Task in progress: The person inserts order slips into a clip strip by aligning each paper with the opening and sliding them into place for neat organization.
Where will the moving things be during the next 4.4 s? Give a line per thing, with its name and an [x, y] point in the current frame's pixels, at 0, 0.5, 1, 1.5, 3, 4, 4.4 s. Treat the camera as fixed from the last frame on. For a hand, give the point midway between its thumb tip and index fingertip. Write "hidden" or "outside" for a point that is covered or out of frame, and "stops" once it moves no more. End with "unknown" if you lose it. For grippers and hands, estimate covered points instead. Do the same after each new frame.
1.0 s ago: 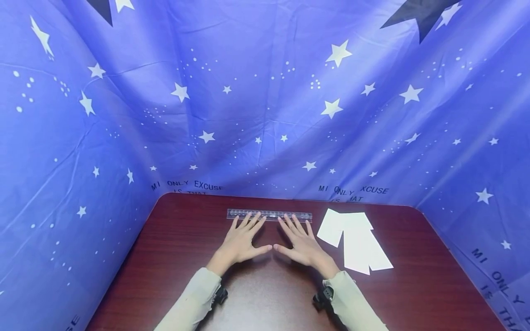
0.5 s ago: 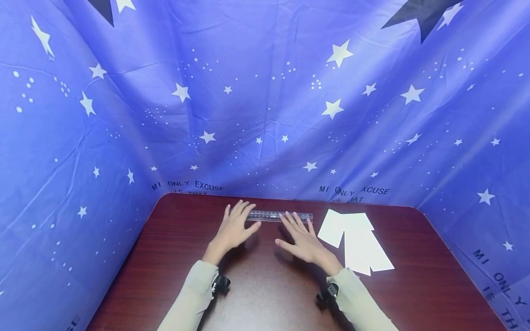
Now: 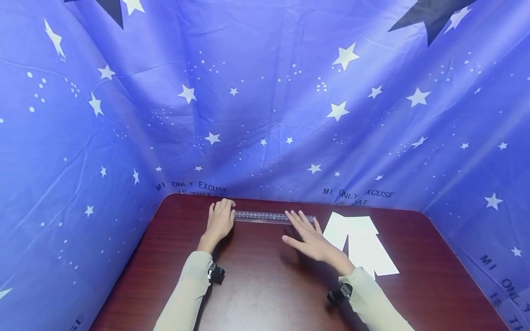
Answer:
right hand: [291, 225] [304, 222] [342, 205] [358, 209] [358, 223] stops

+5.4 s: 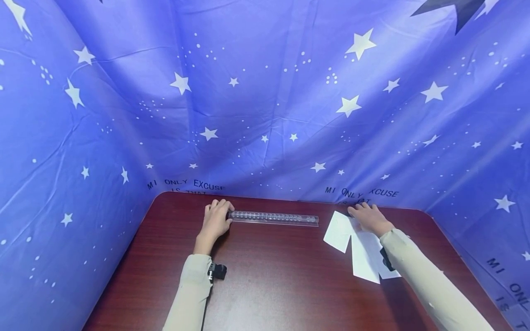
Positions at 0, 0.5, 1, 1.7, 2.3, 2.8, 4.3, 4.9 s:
white paper order slip: [359, 224] [359, 224] [362, 224] [359, 225] [356, 225] [356, 224] [334, 214] [300, 221]
right hand: [360, 223] [361, 224] [366, 221] [372, 223] [371, 224] [371, 223] [353, 213] [320, 227]

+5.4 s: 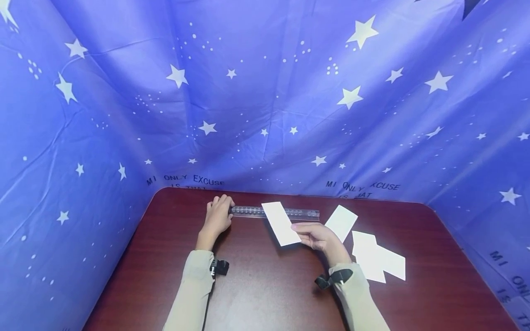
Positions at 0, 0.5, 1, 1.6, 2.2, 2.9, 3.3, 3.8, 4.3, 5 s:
white paper order slip: [281, 223] [258, 225] [251, 231] [248, 237] [244, 234] [239, 231] stops
right hand: [300, 228] [277, 230] [268, 233] [264, 236] [259, 234] [253, 232] [254, 231] stops

